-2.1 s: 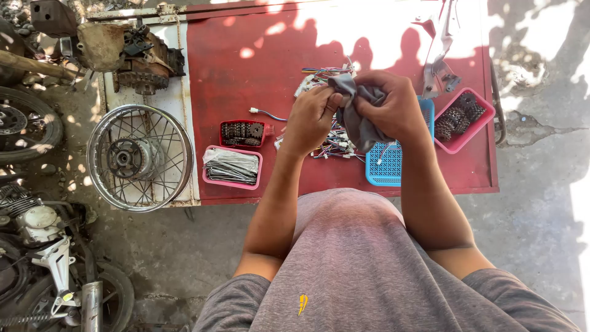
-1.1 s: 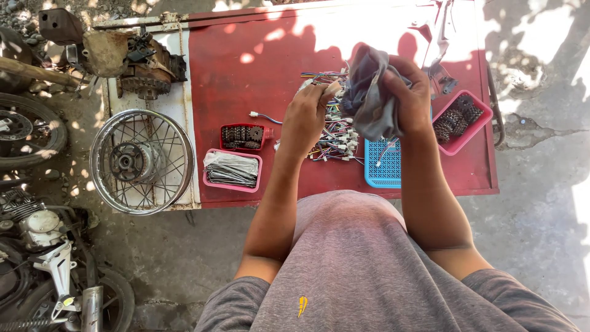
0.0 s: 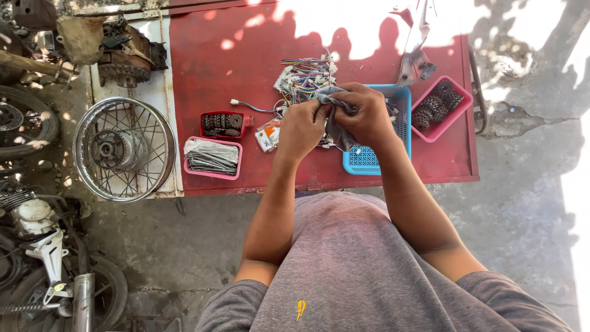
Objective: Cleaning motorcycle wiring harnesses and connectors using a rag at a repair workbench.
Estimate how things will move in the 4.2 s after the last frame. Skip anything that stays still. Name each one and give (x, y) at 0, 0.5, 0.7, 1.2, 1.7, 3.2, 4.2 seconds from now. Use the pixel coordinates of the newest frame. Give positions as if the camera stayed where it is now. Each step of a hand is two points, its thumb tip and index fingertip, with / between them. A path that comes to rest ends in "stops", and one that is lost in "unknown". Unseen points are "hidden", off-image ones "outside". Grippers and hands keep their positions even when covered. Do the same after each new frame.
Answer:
gray rag: (336, 118) (330, 133) (319, 132) (298, 131) (283, 128) (304, 128) (325, 130)
wiring harness with white connector and yellow wire: (312, 132) (321, 148) (311, 149) (287, 151) (268, 144) (296, 101) (282, 93)
left hand: (325, 107)/(322, 119) (316, 128)/(315, 126) (308, 129)/(307, 122) (280, 132)/(281, 121) (264, 127)/(271, 133) (290, 95)/(296, 95) (256, 82)/(271, 78)
right hand: (337, 109)/(330, 97) (331, 123)/(323, 114) (319, 118)/(315, 109) (286, 123)/(289, 116) (287, 107)/(285, 118) (299, 101)/(298, 109) (315, 111)/(323, 125)

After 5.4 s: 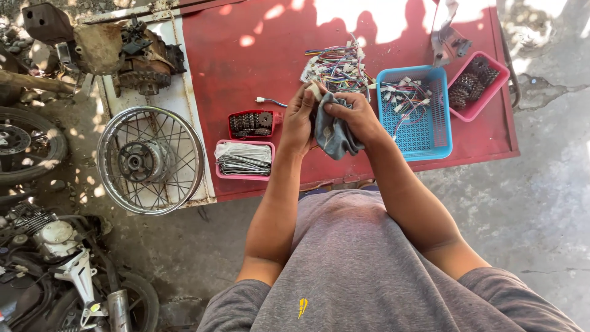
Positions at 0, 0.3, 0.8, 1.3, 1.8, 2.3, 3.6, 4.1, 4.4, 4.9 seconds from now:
gray rag: (333, 129) (340, 134) (353, 136) (391, 136) (407, 156) (410, 161) (386, 140) (397, 104) (396, 97) (389, 104)
wiring harness with white connector and yellow wire: (316, 93) (330, 96) (332, 89) (370, 75) (392, 90) (415, 118) (430, 104) (430, 104) hidden hidden
wiring harness with cream connector and red wires: hidden hidden hidden hidden hidden hidden (378, 123) (399, 77) (397, 69) (382, 68)
left hand: (309, 91)/(326, 92) (340, 100)/(346, 94) (315, 74)/(326, 77) (347, 66)/(355, 70) (390, 100)/(393, 99) (403, 135)/(396, 131) (376, 129)/(374, 126) (396, 98)/(387, 71) (385, 75)/(387, 69) (386, 68)/(390, 66)
right hand: (323, 110)/(323, 109) (332, 112)/(333, 110) (344, 121)/(345, 120) (384, 125)/(382, 124) (400, 134)/(394, 133) (406, 144)/(402, 143) (390, 126)/(393, 113) (395, 95)/(392, 90) (399, 85)/(392, 84) (388, 94)/(391, 102)

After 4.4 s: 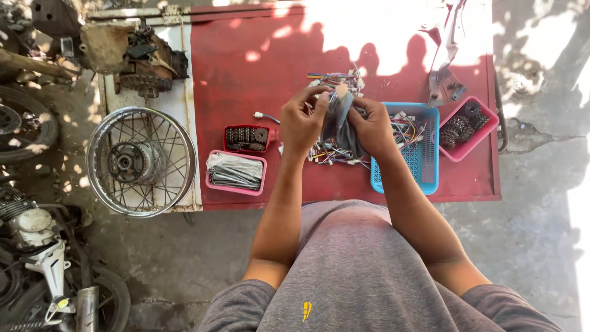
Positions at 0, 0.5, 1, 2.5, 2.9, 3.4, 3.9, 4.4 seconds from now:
gray rag: (340, 121) (328, 127) (355, 147) (334, 142) (347, 115) (336, 138) (340, 125) (340, 140)
wiring harness with cream connector and red wires: (340, 92) (319, 89) (320, 98) (310, 96) (322, 90) (317, 98) (326, 92) (275, 93)
left hand: (326, 96)/(329, 90) (321, 88)/(326, 87) (308, 78)/(310, 74) (291, 81)/(311, 78) (316, 86)/(328, 84) (305, 85)/(318, 79) (320, 91)/(330, 89) (263, 82)/(276, 83)
right hand: (344, 109)/(337, 107) (327, 116)/(331, 125) (347, 135)/(346, 136) (328, 134)/(330, 136) (347, 90)/(340, 101) (327, 121)/(328, 129) (329, 103)/(325, 100) (339, 115)/(336, 125)

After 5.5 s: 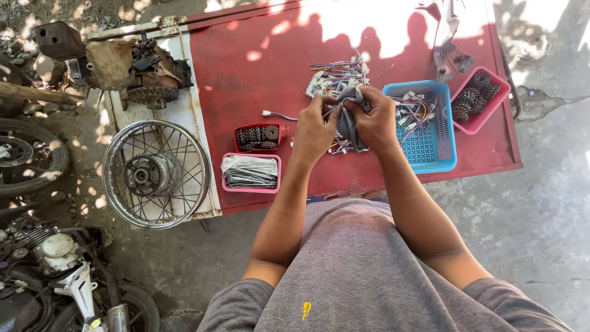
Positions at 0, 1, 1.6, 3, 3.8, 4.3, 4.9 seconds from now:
gray rag: (349, 115) (384, 106) (363, 120) (463, 76) (421, 103) (393, 115) (358, 109)
wiring harness with cream connector and red wires: (332, 108) (351, 104) (345, 102) (418, 63) (394, 73) (373, 84) (329, 73)
left hand: (340, 109)/(337, 103) (341, 104)/(346, 123) (348, 102)/(346, 120) (415, 74)/(424, 78) (397, 65)/(404, 66) (383, 91)/(379, 76) (326, 74)/(325, 67)
right hand: (343, 103)/(348, 99) (405, 89)/(398, 94) (354, 108)/(357, 98) (496, 58)/(476, 60) (403, 88)/(410, 101) (377, 102)/(380, 103) (355, 87)/(352, 85)

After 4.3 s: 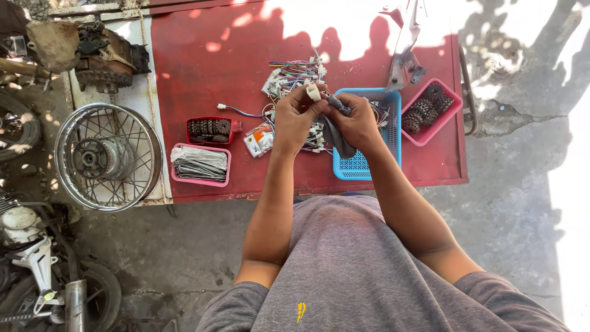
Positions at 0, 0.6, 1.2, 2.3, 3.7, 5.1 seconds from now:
gray rag: (338, 127) (304, 118) (348, 152) (363, 178) (373, 140) (327, 156)
wiring harness with cream connector and red wires: (318, 94) (276, 79) (338, 127) hidden hidden hidden
wiring harness with cream connector and multicolored wires: hidden hidden hidden (348, 159) (336, 138) (318, 133)
left hand: (327, 103)/(323, 87) (273, 80)/(274, 72) (326, 127)/(328, 128) (342, 166)/(344, 165) (332, 138)/(335, 137) (315, 128)/(320, 124)
right hand: (323, 112)/(326, 114) (300, 96)/(299, 93) (348, 127)/(349, 124) (362, 164)/(359, 161) (402, 125)/(395, 119) (325, 147)/(322, 149)

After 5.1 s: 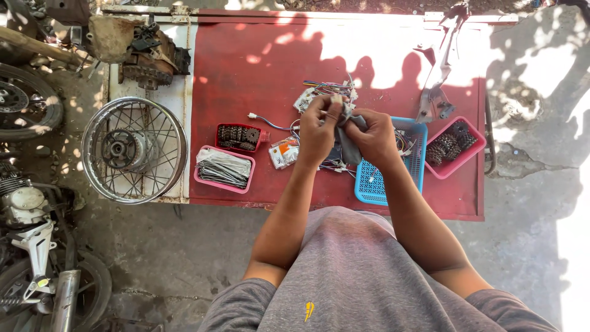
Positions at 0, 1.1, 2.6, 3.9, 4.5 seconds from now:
gray rag: (348, 136) (338, 128) (321, 141) (305, 136) (306, 138)
wiring harness with cream connector and multicolored wires: (343, 109) (332, 95) (313, 92) (301, 90) (302, 92)
left hand: (342, 101)/(347, 99) (337, 97)/(336, 98) (326, 104)/(320, 106) (307, 100)/(303, 105) (306, 100)/(302, 105)
right hand: (347, 127)/(344, 128) (334, 115)/(331, 111) (317, 125)/(314, 122) (303, 123)/(300, 118) (302, 125)/(299, 123)

